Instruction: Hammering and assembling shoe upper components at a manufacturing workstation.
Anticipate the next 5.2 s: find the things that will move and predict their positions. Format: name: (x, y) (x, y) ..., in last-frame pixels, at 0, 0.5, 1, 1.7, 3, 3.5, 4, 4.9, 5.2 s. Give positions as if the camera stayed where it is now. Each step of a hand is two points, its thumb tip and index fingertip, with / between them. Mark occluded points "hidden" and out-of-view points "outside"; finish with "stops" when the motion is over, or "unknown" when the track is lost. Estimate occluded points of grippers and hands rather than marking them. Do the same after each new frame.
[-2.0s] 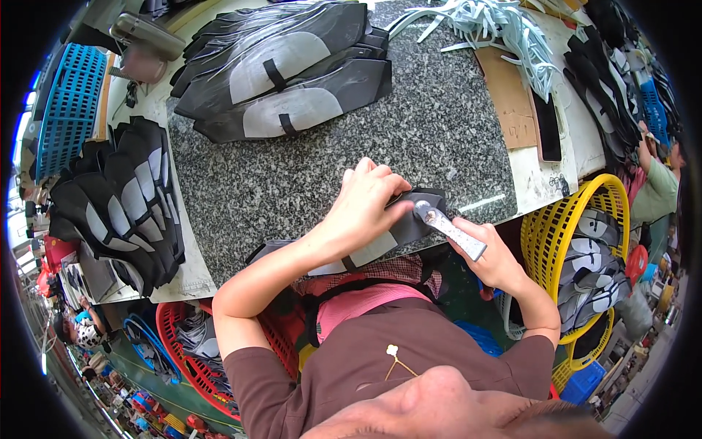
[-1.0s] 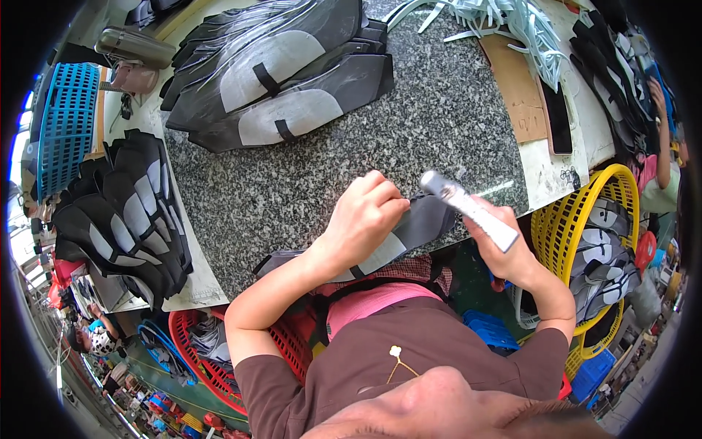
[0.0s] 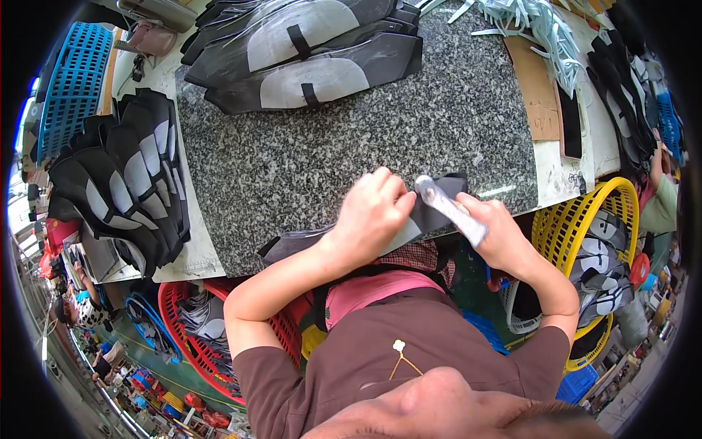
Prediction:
metal hammer: (450, 210) (458, 208) (450, 200) (433, 222) (456, 191) (462, 197) (426, 219) (464, 203) (459, 200)
black shoe piece with grey patch: (382, 240) (384, 241) (378, 244) (377, 247) (420, 206) (420, 210) (417, 217) (440, 198) (444, 196)
left hand: (402, 207)/(407, 197) (397, 214)/(405, 200) (387, 218)/(392, 208) (374, 229)/(374, 220) (395, 214)/(403, 191) (382, 223)/(389, 207) (373, 227)/(372, 219) (387, 219)/(385, 209) (380, 225)/(383, 212)
right hand: (458, 220)/(456, 210) (459, 219)/(455, 203) (452, 217)/(449, 200) (434, 236)/(436, 228) (469, 203)/(469, 199) (450, 215)/(445, 204) (432, 226)/(436, 224) (454, 221)/(447, 210) (456, 217)/(458, 213)

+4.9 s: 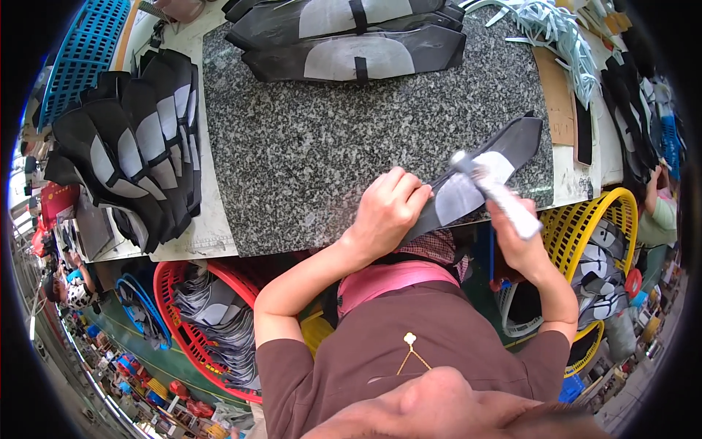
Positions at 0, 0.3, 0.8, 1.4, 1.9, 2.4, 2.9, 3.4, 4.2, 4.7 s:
metal hammer: (495, 193) (492, 189) (462, 199) (450, 214) (451, 203) (440, 205) (433, 212) (485, 166) (522, 77) outside
black shoe piece with grey patch: (472, 187) (476, 185) (475, 180) (476, 179) (472, 175) (474, 175) (473, 178) (463, 184) (99, 175) (95, 188)
left hand: (419, 204)/(419, 193) (412, 209)/(416, 196) (411, 209)/(415, 195) (401, 210)/(401, 197) (393, 212)/(386, 203) (392, 217)/(394, 205) (394, 221)/(392, 207) (443, 207)/(426, 191) (122, 196)/(100, 185) outside
right hand: (485, 209)/(478, 198) (489, 205)/(490, 201) (470, 212)/(470, 203) (460, 221)/(464, 216) (457, 216)/(461, 213) (445, 215)/(451, 212) (437, 213)/(445, 209) (484, 195)/(477, 182) (526, 89)/(512, 115) (472, 2)/(466, 37)

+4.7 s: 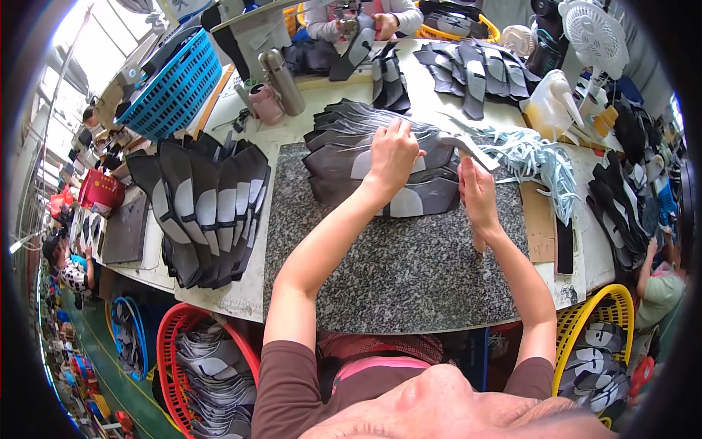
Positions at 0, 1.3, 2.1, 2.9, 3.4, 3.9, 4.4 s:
metal hammer: (469, 150) (480, 245) (495, 290) (482, 303) (464, 315) stops
black shoe piece with grey patch: (386, 164) (399, 332) (393, 328) (406, 327) (400, 334) stops
left hand: (420, 154)/(409, 139) (433, 312)/(440, 298) (438, 295)/(448, 290) (429, 306)/(442, 295) (427, 306)/(431, 300) (413, 312)/(420, 306) (402, 319)/(410, 312)
right hand: (464, 158)/(460, 185) (476, 256)/(477, 263) (489, 303)/(491, 305) (479, 314)/(480, 310) (471, 318)/(471, 314) (466, 317)/(467, 316) (457, 320)/(463, 318)

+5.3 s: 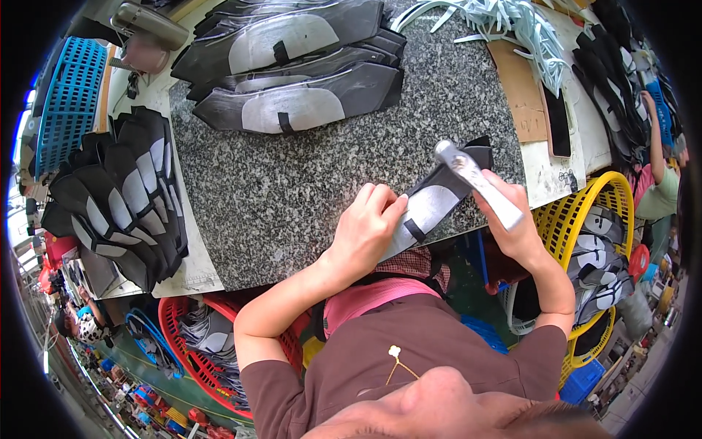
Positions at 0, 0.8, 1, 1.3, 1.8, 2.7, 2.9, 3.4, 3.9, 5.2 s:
metal hammer: (478, 183) (456, 202) (432, 208) (420, 231) (414, 227) (443, 208) (450, 204) (430, 219) (432, 219) (411, 224)
black shoe piece with grey patch: (409, 222) (411, 224) (409, 224) (413, 226) (409, 227) (448, 189) (448, 189) (445, 190) (440, 190) (438, 185)
left hand: (395, 216)/(404, 198) (382, 229)/(386, 220) (377, 233)/(378, 222) (372, 239)/(372, 228) (351, 255)/(356, 239) (385, 218)/(384, 207) (379, 222)/(384, 210) (371, 228)/(379, 212) (363, 237)/(368, 221) (380, 241)/(363, 242)
right hand: (474, 197)/(476, 195) (446, 215)/(448, 216) (435, 222)/(436, 216) (430, 236)/(429, 231) (424, 243)/(424, 236) (448, 220)/(445, 205) (450, 219)/(454, 215) (438, 230)/(432, 218) (434, 238)/(430, 230) (407, 238)/(411, 231)

